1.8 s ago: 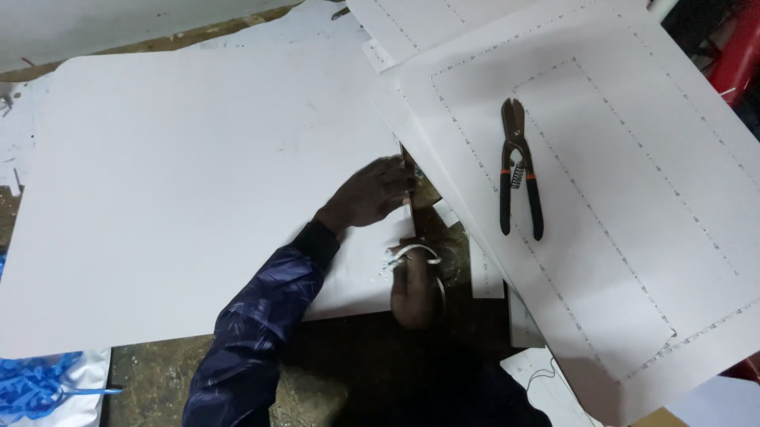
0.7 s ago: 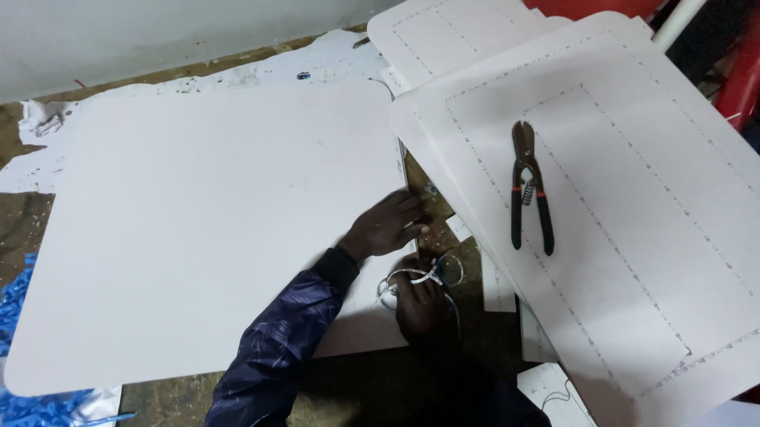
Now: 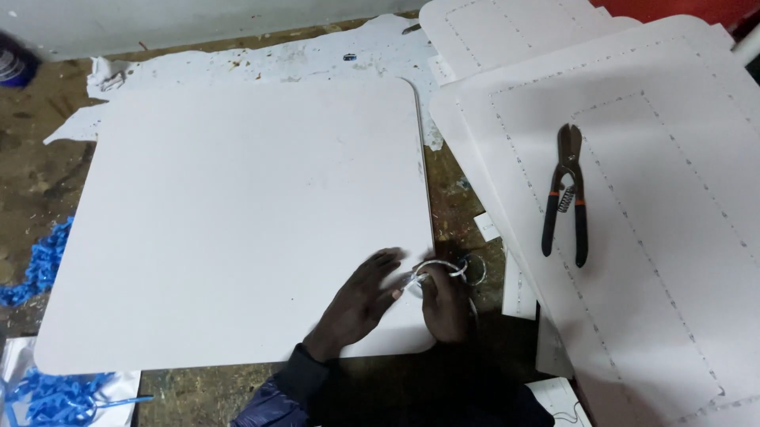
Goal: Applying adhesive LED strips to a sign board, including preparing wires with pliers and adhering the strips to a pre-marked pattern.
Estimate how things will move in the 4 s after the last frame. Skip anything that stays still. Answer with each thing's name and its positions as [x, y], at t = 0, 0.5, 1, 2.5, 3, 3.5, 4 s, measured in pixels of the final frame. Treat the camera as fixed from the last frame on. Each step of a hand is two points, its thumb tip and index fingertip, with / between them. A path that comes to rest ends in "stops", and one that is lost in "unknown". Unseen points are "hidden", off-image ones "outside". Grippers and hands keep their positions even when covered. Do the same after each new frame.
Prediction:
white LED strip with blue backing: [442, 273] [427, 276] [453, 262] [422, 266] [464, 264] [474, 263] [422, 228]
left hand: [406, 294]/[406, 267] [284, 242]/[247, 221] [458, 242]/[477, 237] [381, 293]/[339, 254] [384, 236]/[355, 208] [443, 251]/[467, 226] [410, 251]/[432, 236]
right hand: [424, 278]/[418, 274] [410, 273]/[405, 271] [463, 258]/[464, 243] [423, 264]/[421, 256] [467, 253]/[465, 241] [482, 235]/[472, 225] [418, 208]/[415, 203]

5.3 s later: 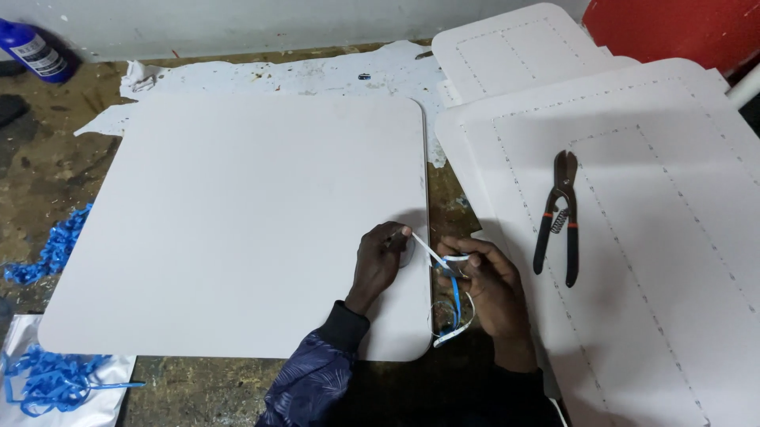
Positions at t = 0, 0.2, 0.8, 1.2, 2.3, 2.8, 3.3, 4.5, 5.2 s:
large blank white sign board with rounded corners: [255, 216] [255, 216] [255, 216] [255, 216] [248, 226] [255, 233] [248, 226] [248, 204] [274, 215]
white LED strip with blue backing: [449, 279] [451, 285] [434, 244] [441, 254] [416, 253] stops
left hand: [406, 226]/[412, 237] [400, 225]/[407, 240] [375, 252]/[379, 256] [350, 263]/[354, 253] [340, 183]/[342, 156] [340, 154]/[333, 134] [390, 185]/[397, 157] [420, 155]/[433, 134] [253, 106]/[222, 100]
right hand: [472, 257]/[460, 244] [489, 263]/[474, 249] [449, 273]/[447, 252] [362, 269]/[360, 264] [334, 213]/[334, 183] [389, 139]/[414, 120] [411, 144]/[422, 125] [414, 129]/[431, 111] [378, 158]/[389, 138]

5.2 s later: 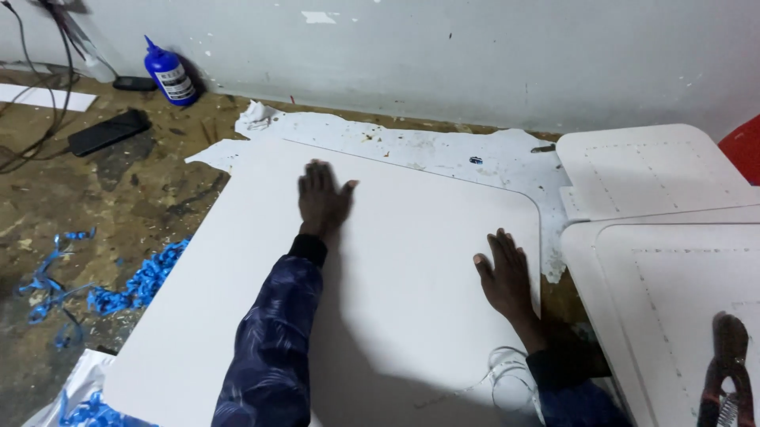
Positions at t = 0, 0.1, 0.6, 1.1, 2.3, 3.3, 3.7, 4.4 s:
large blank white sign board with rounded corners: [350, 294] [345, 297] [355, 285] [353, 271] [352, 282] [362, 281] [350, 277] [349, 270]
left hand: [357, 179]/[325, 163] [347, 193]/[326, 162] [301, 170]/[280, 150] [361, 195]/[364, 168] [318, 225]/[315, 196] [195, 270]/[162, 244] [254, 235]/[233, 210] [242, 183]/[218, 169]
right hand: [474, 257]/[488, 237] [455, 246]/[466, 224] [382, 213]/[389, 194] [345, 201]/[356, 176] [304, 240]/[311, 215] [294, 258]/[299, 243] [302, 261]/[308, 243] [296, 259]/[310, 232]

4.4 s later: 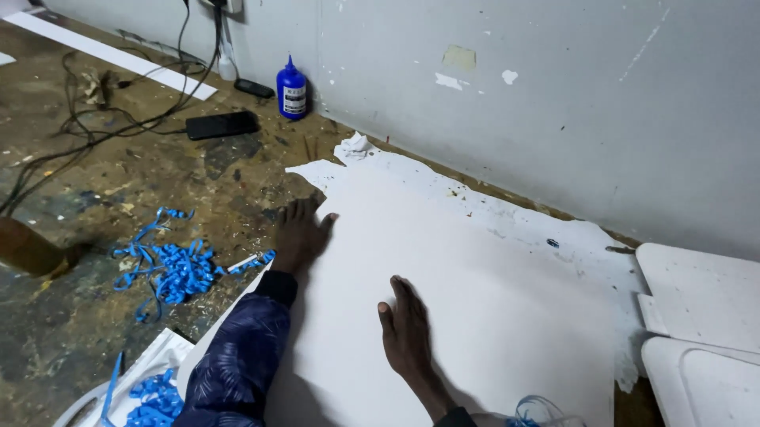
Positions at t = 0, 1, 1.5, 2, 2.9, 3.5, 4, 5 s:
large blank white sign board with rounded corners: [416, 326] [413, 352] [413, 352] [413, 352] [413, 352] [413, 352] [413, 352] [431, 360]
white LED strip with blue backing: [537, 415] [537, 415] [537, 415] [537, 415] outside outside outside outside
left hand: [335, 215]/[314, 195] outside/[363, 376] [386, 390]/[450, 352] outside outside outside outside outside
right hand: [383, 306]/[394, 280] [367, 359]/[371, 326] outside/[625, 366] unknown

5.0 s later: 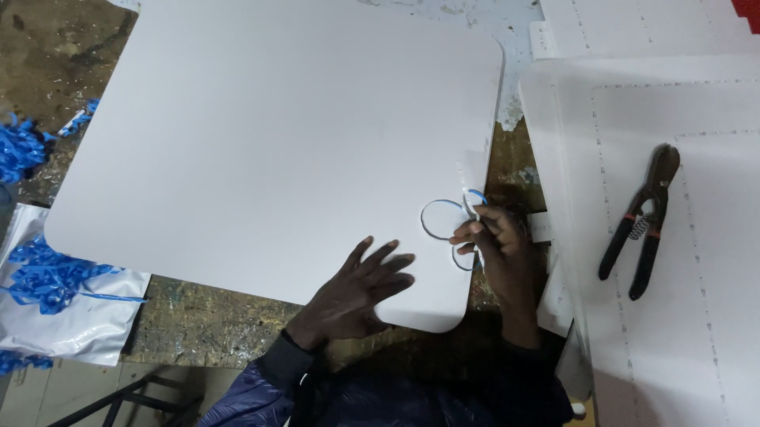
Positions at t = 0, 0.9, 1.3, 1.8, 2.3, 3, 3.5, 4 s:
large blank white sign board with rounded corners: [283, 142] [309, 117] [318, 112] stops
white LED strip with blue backing: [460, 225] [565, 238] [547, 268] [510, 268] [505, 266] stops
left hand: [404, 337]/[413, 281] [513, 206]/[500, 152] [509, 258]/[521, 261] [423, 212]/[434, 199] [405, 229]/[407, 217] [431, 215]/[434, 212] [439, 211]/[436, 201] [433, 209]/[428, 195]
right hand: [480, 223]/[477, 209] outside [606, 246]/[609, 231] [460, 237]/[451, 233] [447, 235]/[442, 232] [457, 232]/[450, 222] [449, 236]/[443, 227] [446, 243]/[437, 237]

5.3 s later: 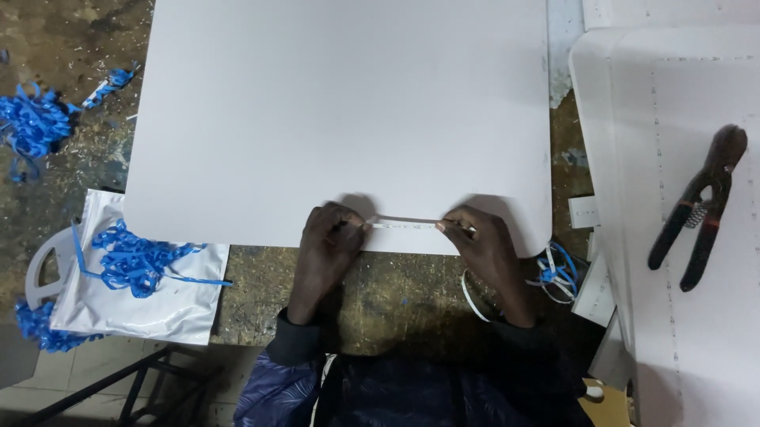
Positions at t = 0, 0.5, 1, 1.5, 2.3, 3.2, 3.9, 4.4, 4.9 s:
left hand: [369, 227]/[363, 224] [395, 239]/[393, 236] [432, 244]/[428, 241] [432, 234]/[429, 234] [423, 222]/[419, 221] [420, 214]/[423, 213] [422, 219]/[425, 220] [421, 242]/[423, 232] [491, 275]/[484, 223]
right hand: [440, 224]/[440, 221] [469, 230]/[470, 226] [502, 230]/[505, 227] [503, 230]/[507, 229] [495, 219]/[501, 221] [493, 217]/[500, 219] [494, 223]/[498, 223] [495, 222]/[499, 222] [495, 219]/[503, 215]

